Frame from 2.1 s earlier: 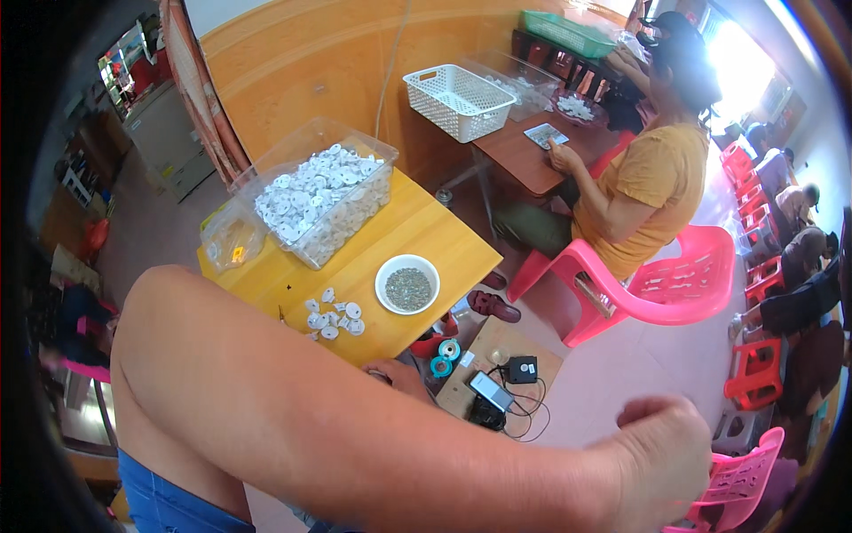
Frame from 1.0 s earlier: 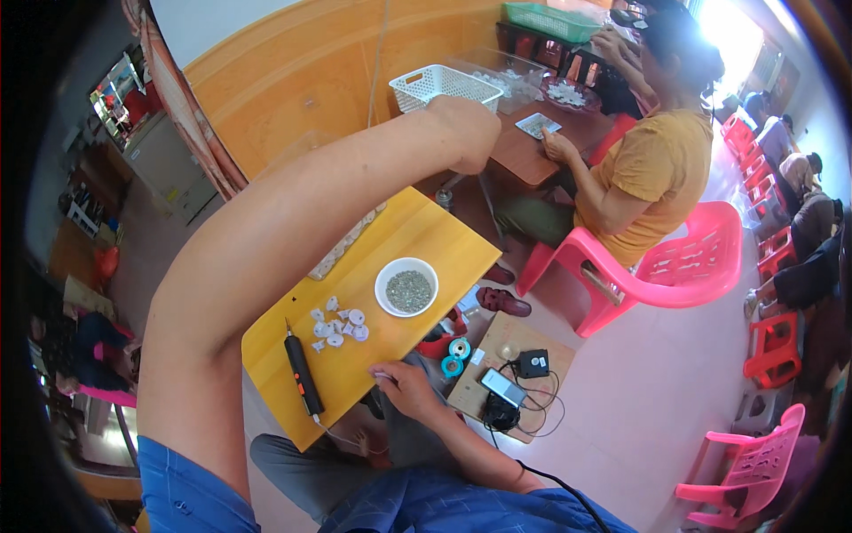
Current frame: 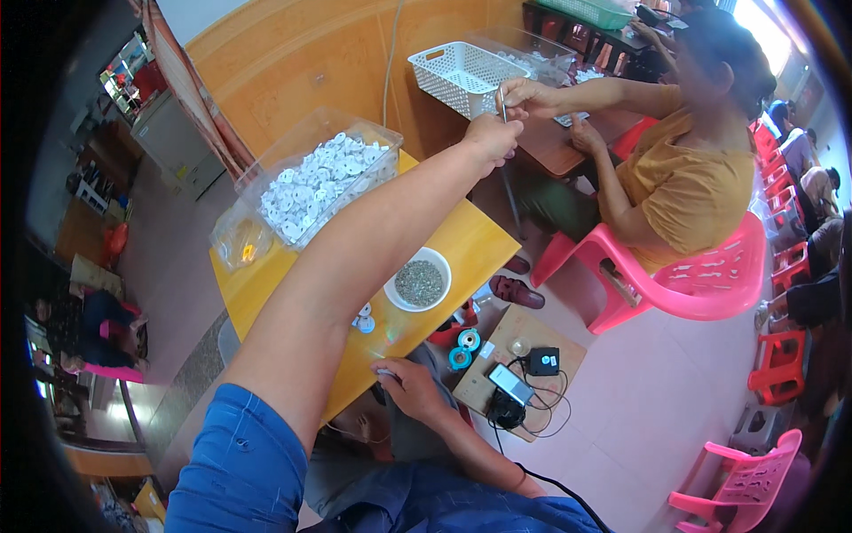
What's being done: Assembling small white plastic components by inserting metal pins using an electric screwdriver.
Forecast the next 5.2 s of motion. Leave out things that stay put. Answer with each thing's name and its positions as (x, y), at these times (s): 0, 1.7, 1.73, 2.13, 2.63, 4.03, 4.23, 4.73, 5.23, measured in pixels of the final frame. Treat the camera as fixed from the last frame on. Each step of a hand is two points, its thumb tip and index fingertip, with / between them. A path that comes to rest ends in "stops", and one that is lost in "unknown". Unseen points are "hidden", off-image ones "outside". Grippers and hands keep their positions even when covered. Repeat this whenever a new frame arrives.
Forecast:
round white plastic component: (386, 372) (371, 389) (371, 390) (371, 393) (367, 398) (364, 420) stops
thin metal pick tool: (502, 105) hidden hidden hidden hidden hidden hidden (330, 446) (334, 448)
left hand: (523, 126)/(517, 132) (345, 411)/(349, 402) (345, 412)/(349, 402) (344, 413)/(349, 405) (336, 420)/(339, 413) (340, 448)/(340, 439) (335, 444)/(339, 435) (325, 444)/(328, 438) (335, 450)/(332, 441)
right hand: (383, 378)/(378, 367) (370, 395)/(360, 385) (369, 395)/(360, 385) (369, 399)/(361, 391) (366, 405)/(356, 398) (362, 430)/(353, 423) (369, 435)/(361, 430) stops

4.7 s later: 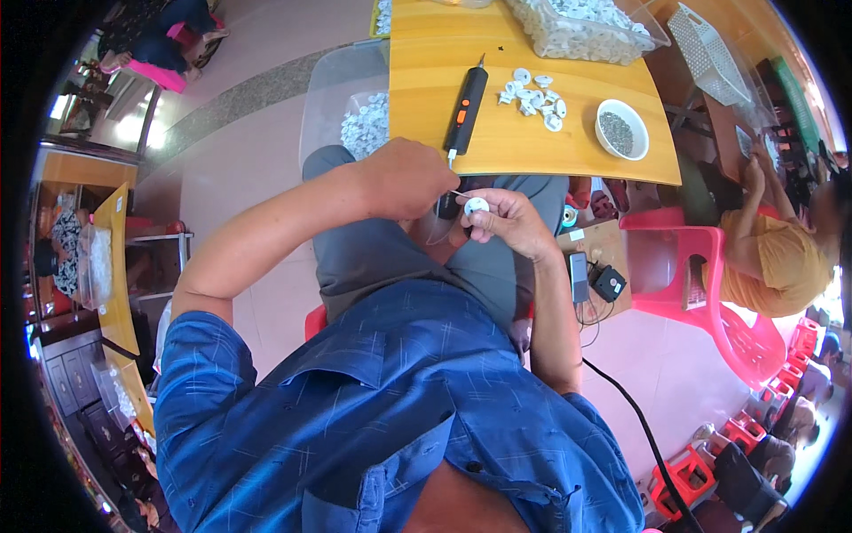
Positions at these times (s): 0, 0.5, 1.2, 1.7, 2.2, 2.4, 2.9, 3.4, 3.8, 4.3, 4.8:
round white plastic component: (477, 207) (473, 208) (468, 218) (478, 190) (492, 186) (497, 176) (512, 169) (519, 172) (512, 173) (494, 180) (489, 177)
thin metal pick tool: (457, 193) (455, 200) (452, 208) (472, 193) (494, 178) (471, 163) (404, 104) (412, 113) (456, 149) (477, 172) (475, 169)
left hand: (430, 193)/(436, 190) (430, 208)/(437, 196) (439, 204)/(447, 208) (474, 200)/(483, 171) (482, 194)/(482, 179) (472, 170)/(467, 160) (412, 114)/(401, 117) (412, 129)/(412, 124) (443, 160)/(446, 152) (450, 174)/(465, 165) (452, 172)/(458, 165)
right hand: (472, 215)/(460, 201) (468, 215)/(459, 209) (462, 227)/(453, 220) (485, 193)/(469, 182) (498, 180)/(479, 170) (511, 172)/(492, 160) (531, 168)/(509, 154) (518, 173)/(512, 159) (507, 173)/(503, 157) (492, 184)/(484, 164) (502, 178)/(484, 162)

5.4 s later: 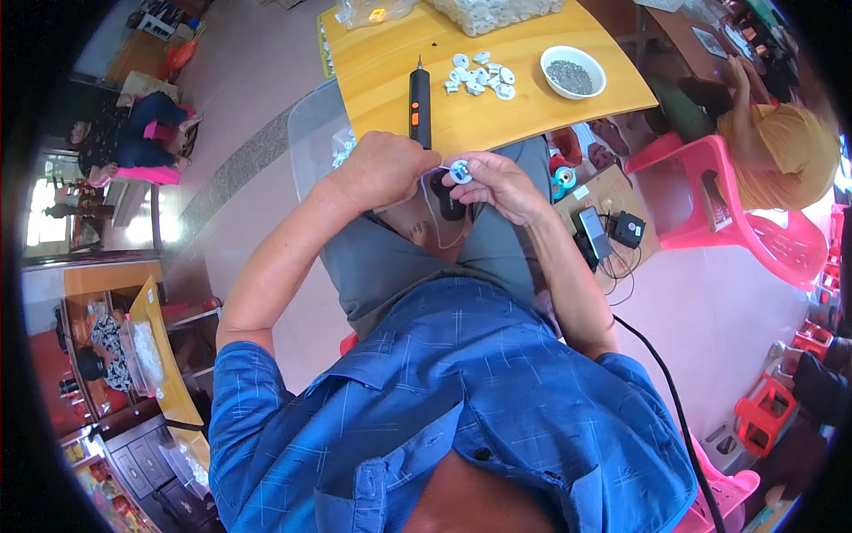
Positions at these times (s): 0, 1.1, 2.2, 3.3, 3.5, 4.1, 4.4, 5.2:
round white plastic component: (461, 172) (466, 180) (469, 165) (474, 154) (469, 157) (469, 160) (466, 156) (481, 155)
thin metal pick tool: (443, 168) (455, 178) (444, 165) (462, 150) (465, 148) (467, 152) (465, 153) (459, 157)
left hand: (418, 172)/(425, 168) (430, 176)/(443, 175) (429, 177)/(426, 172) (462, 171)/(455, 158) (467, 170)/(464, 145) (470, 175)/(467, 150) (465, 171)/(462, 153) (443, 161)/(446, 158)
right hand: (471, 160)/(450, 162) (474, 165)/(454, 171) (482, 158)/(461, 152) (488, 152)/(469, 141) (484, 155)/(465, 145) (481, 158)/(462, 149) (480, 153)/(463, 145) (495, 142)/(472, 144)

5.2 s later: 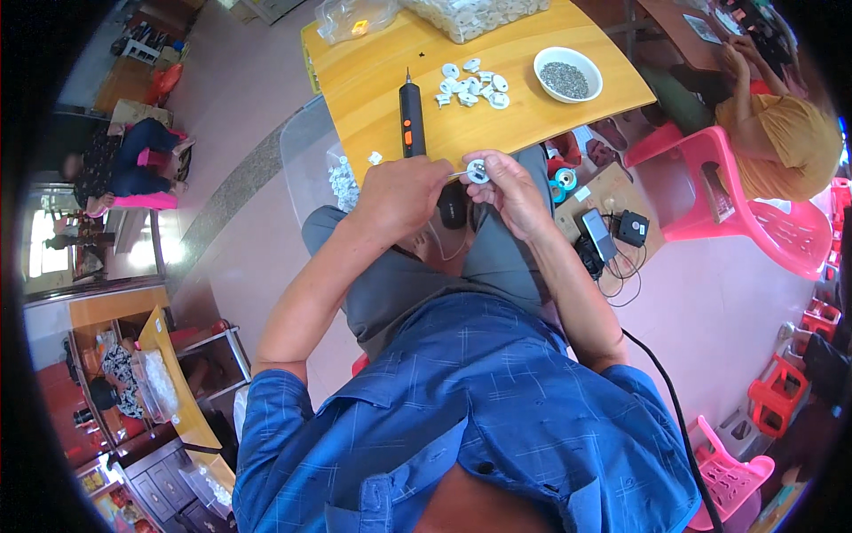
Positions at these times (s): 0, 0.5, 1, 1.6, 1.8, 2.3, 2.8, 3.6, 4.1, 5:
round white plastic component: (478, 171) (471, 182) (473, 189) (478, 177) (476, 176) (469, 181) (475, 181) (473, 178) (473, 184) (481, 174)
thin metal pick tool: (455, 176) (457, 184) (464, 194) (456, 180) hidden hidden hidden hidden hidden (462, 176)
left hand: (440, 182)/(442, 178) (441, 188)/(438, 189) (450, 193)/(457, 192) (439, 185)/(437, 185) (439, 189)/(437, 188) (434, 189)/(440, 186) (441, 186)/(440, 186) (436, 185)/(439, 181) (446, 183)/(443, 183) (447, 183)/(450, 179)
right hand: (491, 156)/(468, 159) (481, 166)/(462, 172) (478, 171)/(461, 184) (489, 160)/(469, 166) (486, 161)/(466, 167) (477, 167)/(460, 171) (482, 163)/(465, 171) (486, 160)/(466, 168) (480, 166)/(464, 169) (491, 161)/(473, 163)

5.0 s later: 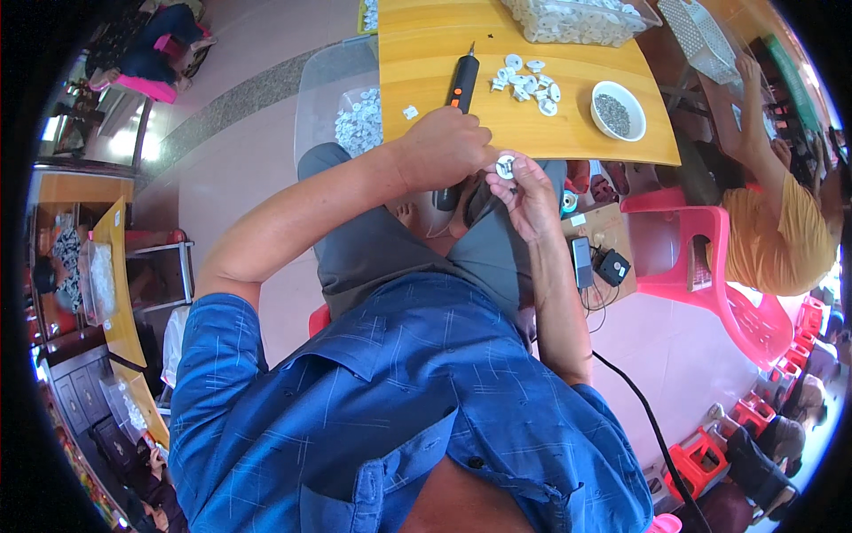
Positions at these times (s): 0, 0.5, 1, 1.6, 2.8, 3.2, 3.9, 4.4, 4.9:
thin metal pick tool: (491, 161) (489, 160) (479, 160) (481, 161) (474, 161) (387, 113) (427, 138) stops
left hand: (476, 162)/(480, 160) (465, 159)/(475, 157) (464, 169)/(463, 167) (467, 173)/(471, 166) (466, 176)/(474, 166) (391, 126)/(395, 120) (411, 121)/(411, 109) (505, 201)/(512, 184) (506, 193)/(510, 185)
right hand: (520, 158)/(501, 154) (522, 158)/(503, 153) (524, 158)/(505, 150) (520, 158)/(503, 150) (521, 160)/(504, 152) (520, 162)/(506, 154) (527, 162)/(522, 149) stops

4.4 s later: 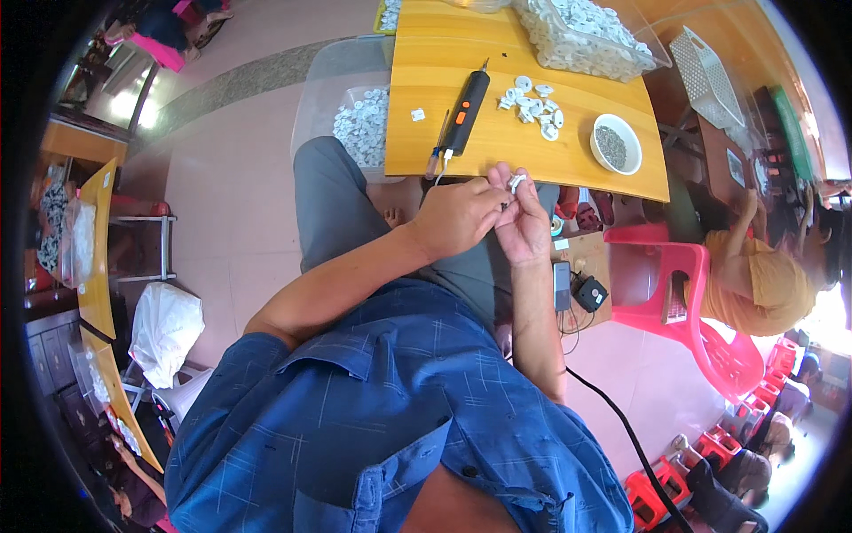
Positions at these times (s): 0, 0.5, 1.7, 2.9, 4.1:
round white plastic component: (518, 181) (517, 184) (503, 183) (488, 184) (489, 186)
left hand: (498, 218)/(507, 202) (500, 210)/(505, 202) (489, 184)/(487, 179) (477, 185)/(479, 179) (482, 185)/(477, 180)
right hand: (525, 182)/(518, 170) (525, 182)/(517, 171) (505, 186)/(508, 178) (494, 187)/(492, 171) (492, 189)/(487, 171)

